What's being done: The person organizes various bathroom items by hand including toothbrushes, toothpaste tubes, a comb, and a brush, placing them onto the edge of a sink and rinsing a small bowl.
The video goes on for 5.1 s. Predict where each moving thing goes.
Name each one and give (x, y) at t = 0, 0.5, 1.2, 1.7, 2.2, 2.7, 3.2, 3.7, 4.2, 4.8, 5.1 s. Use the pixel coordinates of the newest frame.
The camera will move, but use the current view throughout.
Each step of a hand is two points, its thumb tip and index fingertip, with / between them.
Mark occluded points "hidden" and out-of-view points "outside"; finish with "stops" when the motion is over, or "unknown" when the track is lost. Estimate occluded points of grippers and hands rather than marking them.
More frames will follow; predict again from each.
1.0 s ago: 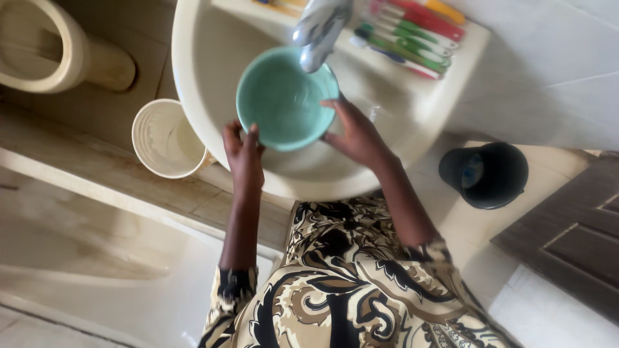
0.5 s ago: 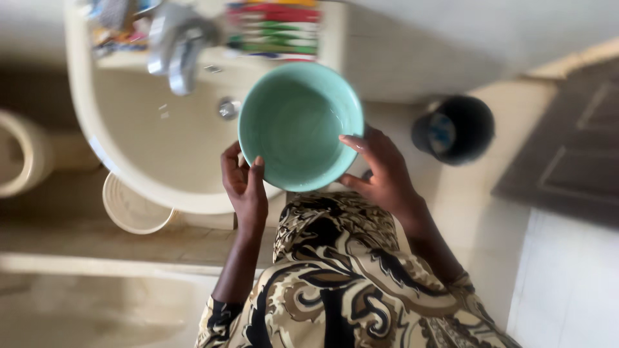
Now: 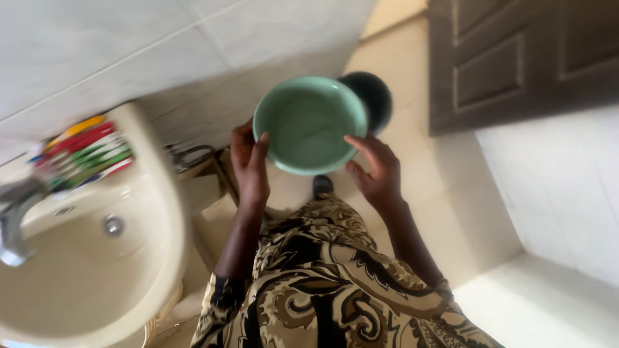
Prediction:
mint green plastic bowl: (310, 126) (417, 77) (421, 65) (271, 115) (76, 277) (96, 262) (49, 259) (64, 262) (164, 224) (364, 112) (399, 83)
left hand: (265, 138)/(258, 124) (400, 50)/(397, 45) (399, 38)/(399, 24) (231, 156)/(217, 133) (55, 321)/(71, 313) (92, 284)/(96, 285) (13, 283)/(20, 286) (66, 298)/(73, 308) (85, 265)/(116, 245) (308, 107)/(326, 102) (357, 67)/(370, 63)
right hand: (343, 158)/(348, 137) (445, 103)/(434, 105) (445, 100)/(443, 90) (324, 150)/(321, 125) (112, 270)/(74, 248) (74, 250)/(72, 236) (99, 222)/(84, 215) (103, 268)/(83, 256) (227, 222)/(208, 213) (406, 131)/(404, 124) (436, 107)/(425, 111)

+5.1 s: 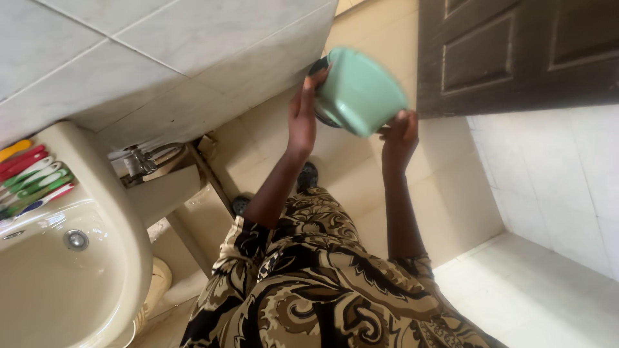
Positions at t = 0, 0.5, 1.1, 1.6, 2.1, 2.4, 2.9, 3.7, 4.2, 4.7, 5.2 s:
mint green plastic bowl: (361, 91) (391, 72) (143, 214) (10, 344) outside outside outside outside outside outside outside
left hand: (306, 81)/(326, 71) (327, 53)/(351, 55) (103, 254)/(116, 219) outside outside outside outside outside outside outside outside
right hand: (403, 115)/(394, 116) (435, 105)/(426, 95) (191, 244)/(183, 206) (60, 263)/(65, 260) (101, 188)/(102, 192) (10, 257)/(19, 268) outside outside/(2, 303) (29, 267)/(34, 260) (71, 256)/(74, 262) outside

